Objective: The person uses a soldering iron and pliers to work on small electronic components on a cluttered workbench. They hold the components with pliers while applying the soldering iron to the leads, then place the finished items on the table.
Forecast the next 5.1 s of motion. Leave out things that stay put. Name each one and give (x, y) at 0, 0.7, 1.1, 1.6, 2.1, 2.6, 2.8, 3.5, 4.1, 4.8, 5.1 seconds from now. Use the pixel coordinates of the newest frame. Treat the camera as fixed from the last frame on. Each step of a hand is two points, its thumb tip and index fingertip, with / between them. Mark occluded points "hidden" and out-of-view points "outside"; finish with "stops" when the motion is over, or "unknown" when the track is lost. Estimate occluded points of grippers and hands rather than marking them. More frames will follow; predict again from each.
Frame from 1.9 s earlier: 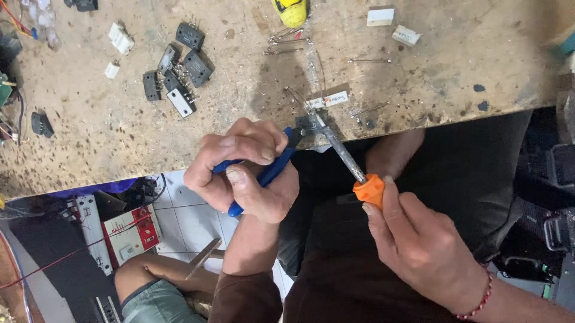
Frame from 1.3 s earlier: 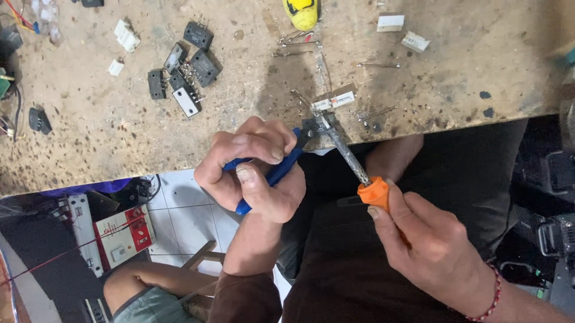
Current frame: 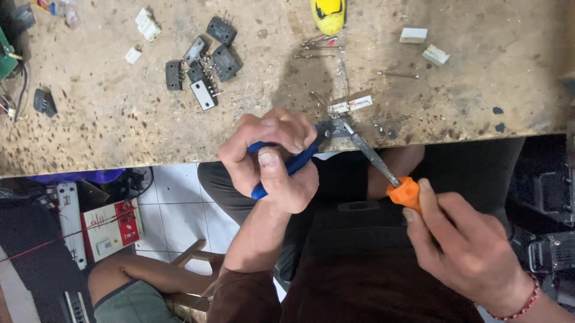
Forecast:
orange-handled soldering iron: (404, 192) (407, 181) (416, 174) (415, 170) (416, 173) (415, 169) (418, 165) (416, 170) (414, 171) (407, 176) (406, 176)
blue-handled pliers: (297, 158) (289, 160) (288, 161) (286, 162) (292, 158) (294, 153) stops
black transistor with attached white ceramic resistors: (342, 118) (331, 122) (331, 124) (329, 125) (336, 120) (340, 115) (343, 113) (347, 112) (345, 110) stops
right hand: (406, 206)/(418, 195) (414, 201)/(422, 173) (438, 179)/(431, 167) (427, 193)/(430, 163) (426, 194)/(429, 160) (418, 189)/(429, 166) (426, 183)/(431, 157) (427, 189)/(422, 159) (423, 189)/(424, 159) (410, 194)/(424, 166) (407, 192)/(423, 164)

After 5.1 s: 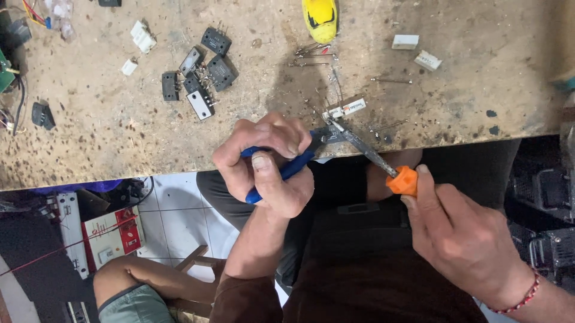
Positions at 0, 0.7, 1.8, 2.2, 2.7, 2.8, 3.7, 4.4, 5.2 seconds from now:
orange-handled soldering iron: (402, 181) (408, 179) (412, 175) (410, 170) (413, 169) (414, 171) (409, 177) (412, 169) (409, 173)
blue-handled pliers: (292, 163) (296, 161) (296, 157) (298, 156) (300, 157) (300, 157) (303, 167) (301, 166) (287, 170)
black transistor with attached white ceramic resistors: (336, 123) (340, 121) (343, 119) (345, 117) (348, 118) (347, 118) (351, 125) (348, 121) (330, 128)
left hand: (261, 159)/(267, 140) (263, 156)/(268, 140) (262, 151)/(266, 135) (264, 150)/(269, 135) (266, 150)/(270, 135) (266, 152)/(269, 136) (269, 164)/(271, 145) (266, 166)/(272, 150) (250, 173)/(256, 157)
right hand: (405, 197)/(419, 169) (415, 200)/(417, 169) (418, 194)/(426, 162) (418, 189)/(426, 156) (420, 187)/(430, 156) (422, 195)/(427, 155) (416, 203)/(424, 166) (416, 190)/(427, 155) (417, 191)/(424, 158)

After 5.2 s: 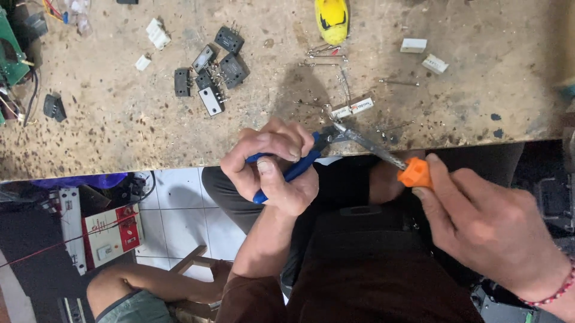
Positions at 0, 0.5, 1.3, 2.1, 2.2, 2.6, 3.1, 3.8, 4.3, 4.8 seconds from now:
orange-handled soldering iron: (414, 173) (408, 178) (421, 177) (407, 182) (408, 182) (411, 180) (405, 185) (406, 186) (409, 183) (417, 178)
right hand: (422, 191)/(429, 158) (414, 193)/(419, 164) (428, 191)/(434, 163) (410, 189)/(425, 170) (410, 188)/(425, 168) (414, 190)/(430, 171) (408, 202)/(426, 173) (409, 208)/(429, 173) (410, 200)/(432, 168) (422, 198)/(438, 163)

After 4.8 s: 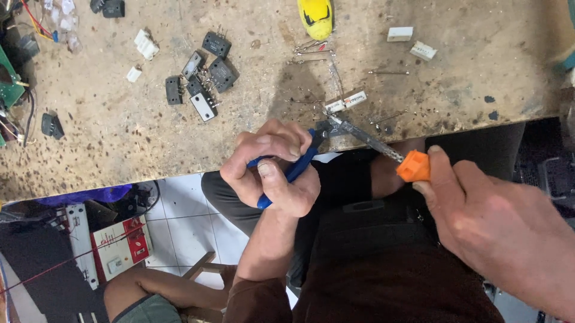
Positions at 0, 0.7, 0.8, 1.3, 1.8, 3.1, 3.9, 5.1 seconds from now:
orange-handled soldering iron: (413, 167) (411, 171) (411, 172) (410, 168) (414, 166) (424, 154) (422, 150) (420, 159)
blue-handled pliers: (297, 162) (291, 164) (291, 163) (292, 163) (288, 163) (276, 166) (304, 154) (305, 158)
black transistor with attached white ceramic resistors: (338, 118) (329, 118) (330, 117) (332, 117) (325, 117) (310, 121) (343, 105) (342, 111)
left hand: (265, 165)/(269, 151) (260, 166)/(263, 151) (260, 165)/(263, 151) (259, 166)/(265, 152) (259, 164)/(264, 149) (255, 163)/(255, 149) (275, 153)/(288, 145) (280, 159)/(284, 142)
right hand: (421, 187)/(433, 150) (415, 197)/(431, 159) (419, 195)/(419, 164) (418, 196)/(430, 156) (427, 174)/(440, 158) (437, 166)/(441, 137) (441, 156)/(448, 128) (443, 170)/(448, 138)

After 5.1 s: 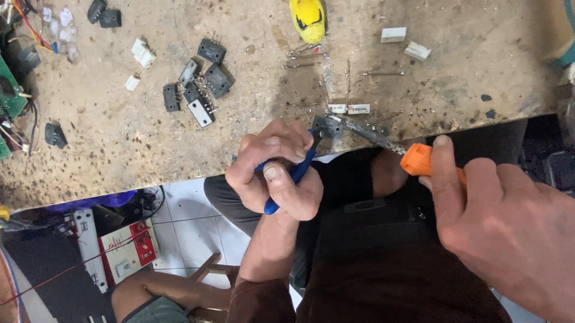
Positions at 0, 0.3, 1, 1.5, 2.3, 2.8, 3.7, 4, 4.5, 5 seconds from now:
orange-handled soldering iron: (418, 160) (420, 161) (426, 158) (439, 151) (418, 157) (417, 163) (408, 167) (410, 166) (412, 163) (413, 162)
blue-handled pliers: (299, 166) (296, 166) (266, 132) (275, 167) (306, 144) (308, 144) (328, 129) stops
black transistor with attached white ceramic resistors: (334, 118) (332, 119) (326, 120) (324, 111) (348, 92) (351, 88) (393, 66) (393, 65) (390, 66) (387, 68)
left hand: (274, 167)/(278, 151) (268, 166)/(272, 150) (237, 113)/(240, 95) (247, 161)/(239, 144) (266, 138)/(271, 124) (269, 141)/(266, 125) (285, 126)/(283, 112) (283, 127)/(283, 113) (282, 128)/(280, 117) (280, 132)/(279, 118)
right hand: (442, 170)/(445, 139) (458, 163)/(448, 140) (438, 171)/(451, 138) (446, 167)/(459, 134) (422, 180)/(437, 143) (423, 187)/(439, 147) (411, 192)/(427, 152) (414, 192)/(427, 151) (424, 187)/(419, 151) (422, 183)/(419, 152)

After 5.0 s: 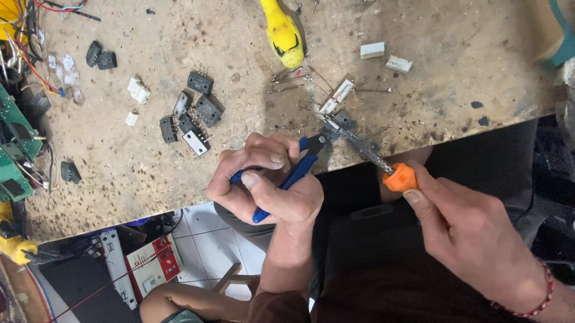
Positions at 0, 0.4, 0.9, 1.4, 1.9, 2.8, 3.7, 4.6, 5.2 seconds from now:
orange-handled soldering iron: (400, 178) (413, 174) (412, 164) (417, 164) (412, 163) (462, 145) (419, 162) (405, 186) (389, 189)
blue-handled pliers: (293, 170) (294, 170) (298, 162) (293, 162) (290, 168) (245, 205) (245, 148) (225, 193) (268, 138)
black transistor with attached white ceramic resistors: (335, 114) (341, 110) (353, 98) (346, 102) (329, 113) (287, 158) (293, 158) (317, 119) (329, 101)
left hand: (248, 176)/(247, 162) (248, 176)/(246, 164) (250, 169)/(246, 160) (245, 168)/(243, 156) (244, 173)/(240, 160) (215, 212)/(192, 190) (218, 126)/(220, 97) (174, 196)/(172, 174) (209, 146)/(212, 126)
right hand: (410, 199)/(406, 167) (425, 193)/(430, 205) (426, 183)/(409, 156) (432, 181)/(413, 152) (425, 179)/(416, 171) (465, 172)/(478, 149) (415, 186)/(422, 170) (408, 208)/(408, 183) (407, 210)/(383, 186)

